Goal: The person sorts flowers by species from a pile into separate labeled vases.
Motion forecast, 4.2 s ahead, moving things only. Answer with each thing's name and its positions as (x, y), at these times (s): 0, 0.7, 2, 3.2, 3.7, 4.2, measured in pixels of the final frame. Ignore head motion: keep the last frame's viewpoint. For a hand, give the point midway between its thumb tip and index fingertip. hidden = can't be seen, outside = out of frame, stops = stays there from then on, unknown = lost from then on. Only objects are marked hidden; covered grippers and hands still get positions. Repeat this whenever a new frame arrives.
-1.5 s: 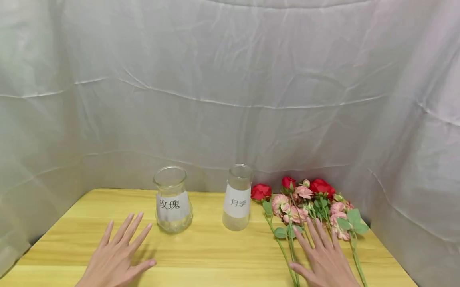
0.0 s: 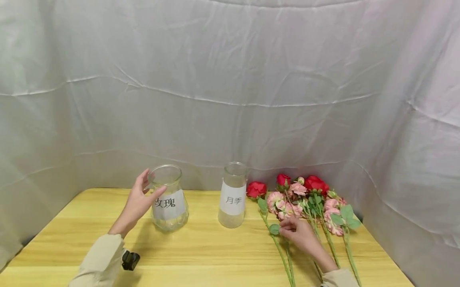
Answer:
open red rose with green stem: (267, 223) (267, 223) (266, 217) (285, 181) (280, 165) (263, 138)
right hand: (280, 228) (276, 233) (271, 238) (266, 199) (262, 178) (245, 153)

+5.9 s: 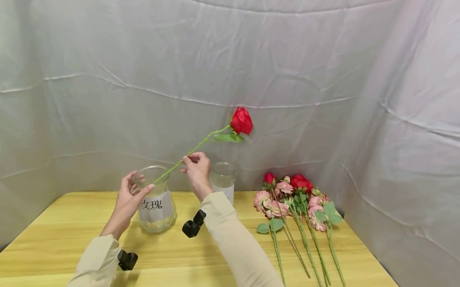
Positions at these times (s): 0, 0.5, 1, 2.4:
open red rose with green stem: (202, 142) (191, 139) (164, 143) (158, 162)
right hand: (186, 157) (177, 159) (165, 162) (188, 146)

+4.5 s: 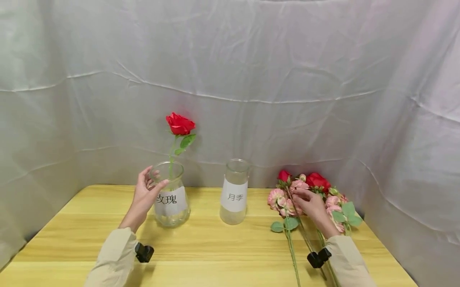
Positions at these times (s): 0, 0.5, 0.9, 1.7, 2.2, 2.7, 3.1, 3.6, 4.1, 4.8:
small red rosebud with brownish stem: (293, 204) (293, 204) (293, 204) (294, 205) (296, 203) (300, 194) (307, 187) (302, 181) (282, 161) (266, 140)
right hand: (294, 193) (300, 204) (299, 214) (300, 218) (302, 216) (298, 203) (300, 195) (295, 187) (277, 166) (259, 147)

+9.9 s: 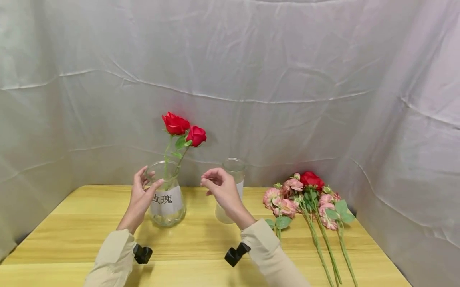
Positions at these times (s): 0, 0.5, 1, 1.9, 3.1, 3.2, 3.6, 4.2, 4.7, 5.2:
large red rose with pale leaves: (316, 214) (316, 214) (316, 214) (316, 214) (318, 216) (318, 216) (318, 215) (325, 201) (325, 194) (315, 186)
right hand: (204, 178) (232, 188) (264, 187) (318, 200) (322, 226) (321, 226) (323, 224) (326, 210) (321, 200) (309, 189)

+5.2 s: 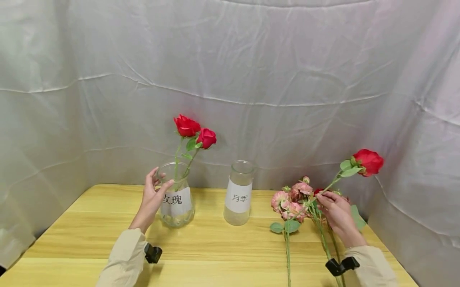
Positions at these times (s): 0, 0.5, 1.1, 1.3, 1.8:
large red rose with pale leaves: (326, 190) (314, 182) (297, 164) (288, 159) (272, 147)
right hand: (319, 193) (307, 188) (288, 171) (279, 165) (261, 156)

